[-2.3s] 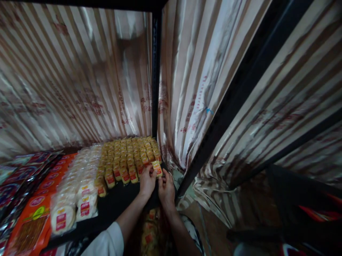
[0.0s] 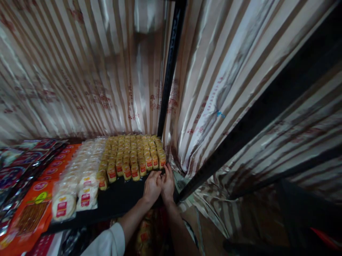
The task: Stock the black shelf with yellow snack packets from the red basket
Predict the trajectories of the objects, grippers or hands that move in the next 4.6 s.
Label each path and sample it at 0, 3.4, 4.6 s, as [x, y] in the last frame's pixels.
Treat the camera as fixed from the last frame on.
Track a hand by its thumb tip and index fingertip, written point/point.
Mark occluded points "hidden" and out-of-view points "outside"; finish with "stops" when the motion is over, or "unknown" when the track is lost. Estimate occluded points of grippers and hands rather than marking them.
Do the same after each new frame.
yellow snack packet: hidden [118, 215] [117, 177]
left hand: [158, 177]/[163, 172] [116, 218]/[119, 205] [114, 196]/[119, 182]
right hand: [164, 175]/[164, 165] [116, 223]/[119, 215] [121, 183]/[120, 176]

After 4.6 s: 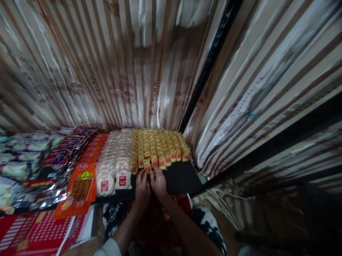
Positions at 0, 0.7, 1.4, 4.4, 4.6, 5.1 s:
yellow snack packet: hidden hidden hidden [157, 204] [155, 203] [148, 187]
left hand: [145, 182]/[147, 171] [149, 177]/[148, 166] [149, 178]/[151, 166] [153, 212]/[151, 207] [154, 210]/[151, 204] [145, 193]/[144, 184]
right hand: [152, 171]/[149, 165] [157, 174]/[154, 163] [157, 174]/[154, 163] [158, 212]/[156, 203] [155, 213]/[153, 208] [151, 192]/[148, 188]

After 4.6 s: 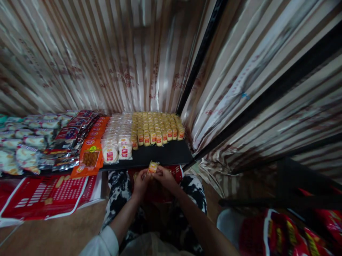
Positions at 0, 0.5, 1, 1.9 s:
yellow snack packet: [152, 169] [147, 157] [142, 145] [142, 142]
left hand: [151, 173]/[150, 170] [144, 161]/[144, 155] [141, 157]/[142, 149] [140, 154]/[143, 147]
right hand: [152, 174]/[151, 172] [150, 161]/[147, 158] [145, 147]/[145, 143] [146, 148]/[145, 144]

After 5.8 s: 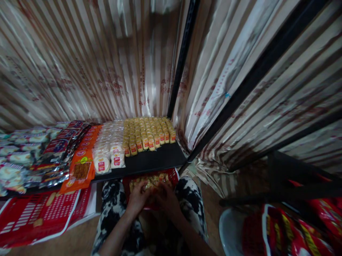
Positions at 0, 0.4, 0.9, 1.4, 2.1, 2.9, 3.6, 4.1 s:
yellow snack packet: hidden [151, 180] [154, 171] [162, 157] [167, 140] stops
right hand: [156, 194]/[158, 183] [156, 186]/[154, 178] [157, 176]/[155, 171] [172, 158]/[170, 152] [174, 149]/[175, 140] stops

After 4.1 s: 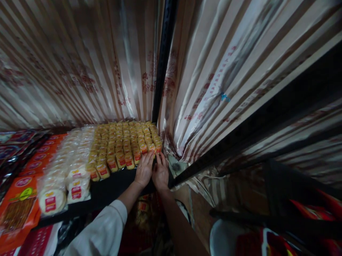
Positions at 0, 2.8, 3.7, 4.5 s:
yellow snack packet: hidden hidden [137, 173] [145, 153]
left hand: [150, 164]/[155, 153] [126, 223]/[132, 215] [134, 175]/[135, 166] [142, 154]/[142, 147]
right hand: [158, 165]/[157, 152] [130, 221]/[127, 217] [143, 183]/[141, 171] [153, 168]/[151, 155]

